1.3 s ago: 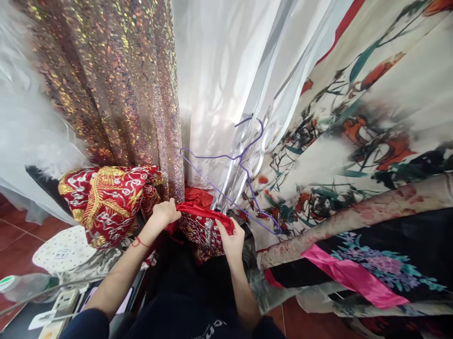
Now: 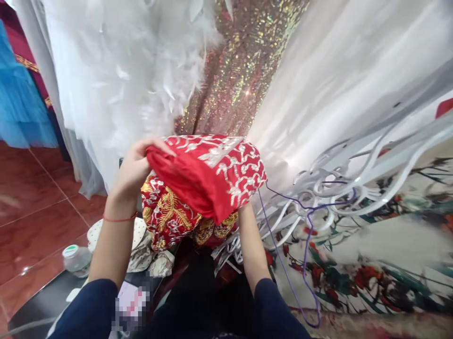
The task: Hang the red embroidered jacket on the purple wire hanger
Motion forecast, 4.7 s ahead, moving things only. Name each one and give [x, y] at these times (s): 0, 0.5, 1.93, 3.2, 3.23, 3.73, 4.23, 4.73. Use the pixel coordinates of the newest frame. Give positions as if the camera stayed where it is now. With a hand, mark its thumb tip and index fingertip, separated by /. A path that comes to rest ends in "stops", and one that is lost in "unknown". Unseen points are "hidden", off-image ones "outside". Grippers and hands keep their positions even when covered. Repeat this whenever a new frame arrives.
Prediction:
red garment with silver embroidery and satin trim: [209, 176] [151, 213] [141, 219] [250, 265] [247, 266] [261, 277] [272, 272] [286, 275]

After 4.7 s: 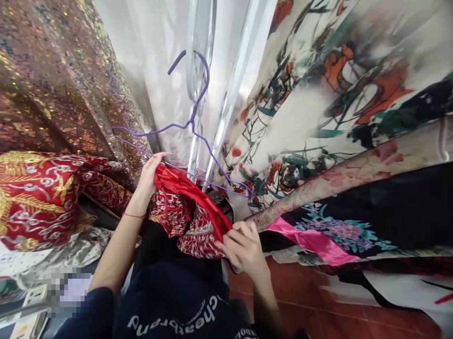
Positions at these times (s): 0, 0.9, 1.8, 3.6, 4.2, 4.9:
red garment with silver embroidery and satin trim: [193, 213] [194, 211] [189, 209] [168, 189] [170, 189] [179, 193]
left hand: [163, 157]/[166, 159] [157, 172]/[157, 181] [158, 177]/[159, 186] [80, 114]/[84, 123] [105, 136]/[112, 144] [85, 144]/[115, 151]
right hand: [220, 240]/[223, 246] [244, 212]/[241, 216] [238, 179]/[226, 171] [213, 175]/[210, 174] [226, 184]/[221, 167] [211, 174]/[210, 163]

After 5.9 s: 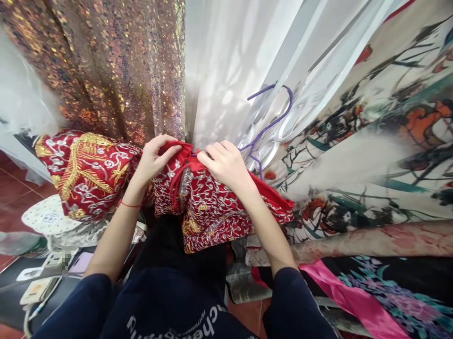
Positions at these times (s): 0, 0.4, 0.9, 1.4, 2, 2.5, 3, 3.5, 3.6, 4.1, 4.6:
red garment with silver embroidery and satin trim: [212, 202] [215, 201] [219, 202] [220, 208] [218, 209] [215, 213] [216, 206] [220, 205] [219, 205] [215, 204] [209, 196]
left hand: [180, 147]/[181, 147] [193, 126]/[194, 131] [195, 144]/[192, 151] [186, 145]/[185, 155] [187, 149]/[188, 156] [188, 150]/[188, 157] [188, 144]/[190, 153] [193, 161]/[189, 156] [190, 146]/[188, 145] [196, 146]/[206, 144] [212, 150]/[196, 158]
right hand: [202, 155]/[200, 159] [200, 149]/[202, 148] [202, 154]/[202, 153] [202, 164]/[194, 156] [198, 134]/[191, 133] [202, 170]/[204, 173] [217, 163]/[209, 164] [214, 159]/[208, 159] [214, 158]/[206, 158] [211, 155]/[207, 153] [210, 198]/[202, 193]

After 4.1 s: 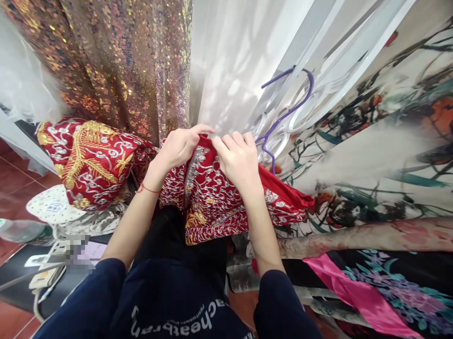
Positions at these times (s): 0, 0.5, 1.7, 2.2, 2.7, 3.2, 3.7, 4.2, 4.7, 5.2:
red garment with silver embroidery and satin trim: [221, 196] [214, 188] [232, 193] [232, 192] [233, 192] [233, 192] [234, 193] [233, 192] [233, 193] [227, 195]
left hand: [204, 135]/[212, 135] [218, 141]/[201, 149] [222, 142]/[212, 149] [221, 143]/[212, 151] [223, 142]/[212, 151] [221, 142]/[211, 152] [218, 144]/[212, 151] [219, 144]/[212, 153] [220, 145]/[210, 155] [174, 187]/[170, 187]
right hand: [218, 145]/[212, 144] [216, 189]/[208, 184] [184, 186]/[182, 192] [187, 187]/[186, 193] [186, 188]/[185, 194] [183, 189]/[183, 190] [184, 188]/[182, 192] [182, 190]/[180, 192] [181, 190]/[180, 190] [181, 184]/[179, 189]

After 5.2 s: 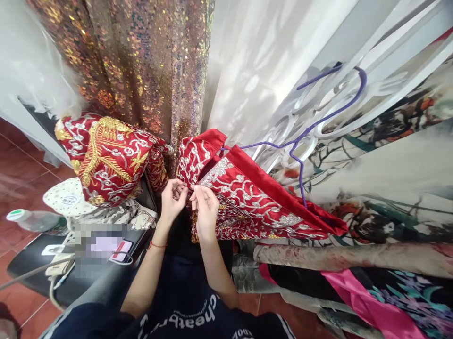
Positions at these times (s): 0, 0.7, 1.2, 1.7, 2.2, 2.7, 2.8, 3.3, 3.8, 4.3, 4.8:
red garment with silver embroidery and satin trim: [242, 198] [242, 199] [242, 201] [234, 195] [231, 196] [234, 197] [235, 199] [234, 196] [235, 200] [242, 193] [244, 196]
left hand: [186, 187]/[182, 186] [193, 193]/[195, 197] [194, 192]/[189, 197] [196, 147]/[190, 135] [201, 118]/[199, 129] [200, 146]/[194, 160] [207, 154]/[203, 160] [208, 141]/[200, 157] [227, 147]/[226, 145] [193, 180]/[187, 173] [205, 200]/[203, 195]
right hand: [196, 185]/[192, 189] [203, 173]/[195, 174] [210, 174]/[207, 169] [299, 230]/[305, 218] [314, 211]/[304, 207] [348, 182]/[331, 186] [348, 186]/[332, 193] [296, 183]/[308, 173] [282, 183]/[303, 170] [230, 207]/[228, 201] [207, 187]/[205, 186]

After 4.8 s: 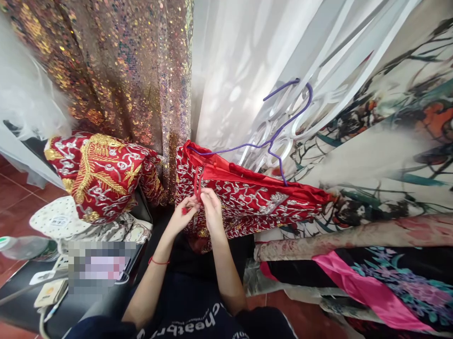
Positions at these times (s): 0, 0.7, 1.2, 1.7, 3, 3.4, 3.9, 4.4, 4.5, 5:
left hand: [201, 206]/[198, 201] [198, 203]/[197, 200] [190, 196]/[190, 195] [186, 196]/[187, 197] [197, 213]/[191, 209] [190, 206]/[187, 206] [174, 195]/[171, 192] [174, 184]/[175, 181] [182, 183]/[182, 178] [204, 184]/[201, 178]
right hand: [201, 193]/[199, 192] [197, 205]/[199, 205] [218, 201]/[217, 200] [190, 218]/[187, 222] [215, 197]/[208, 195] [194, 206]/[196, 190] [230, 197]/[223, 195] [237, 197]/[233, 193] [226, 198]/[222, 192] [213, 188]/[203, 179]

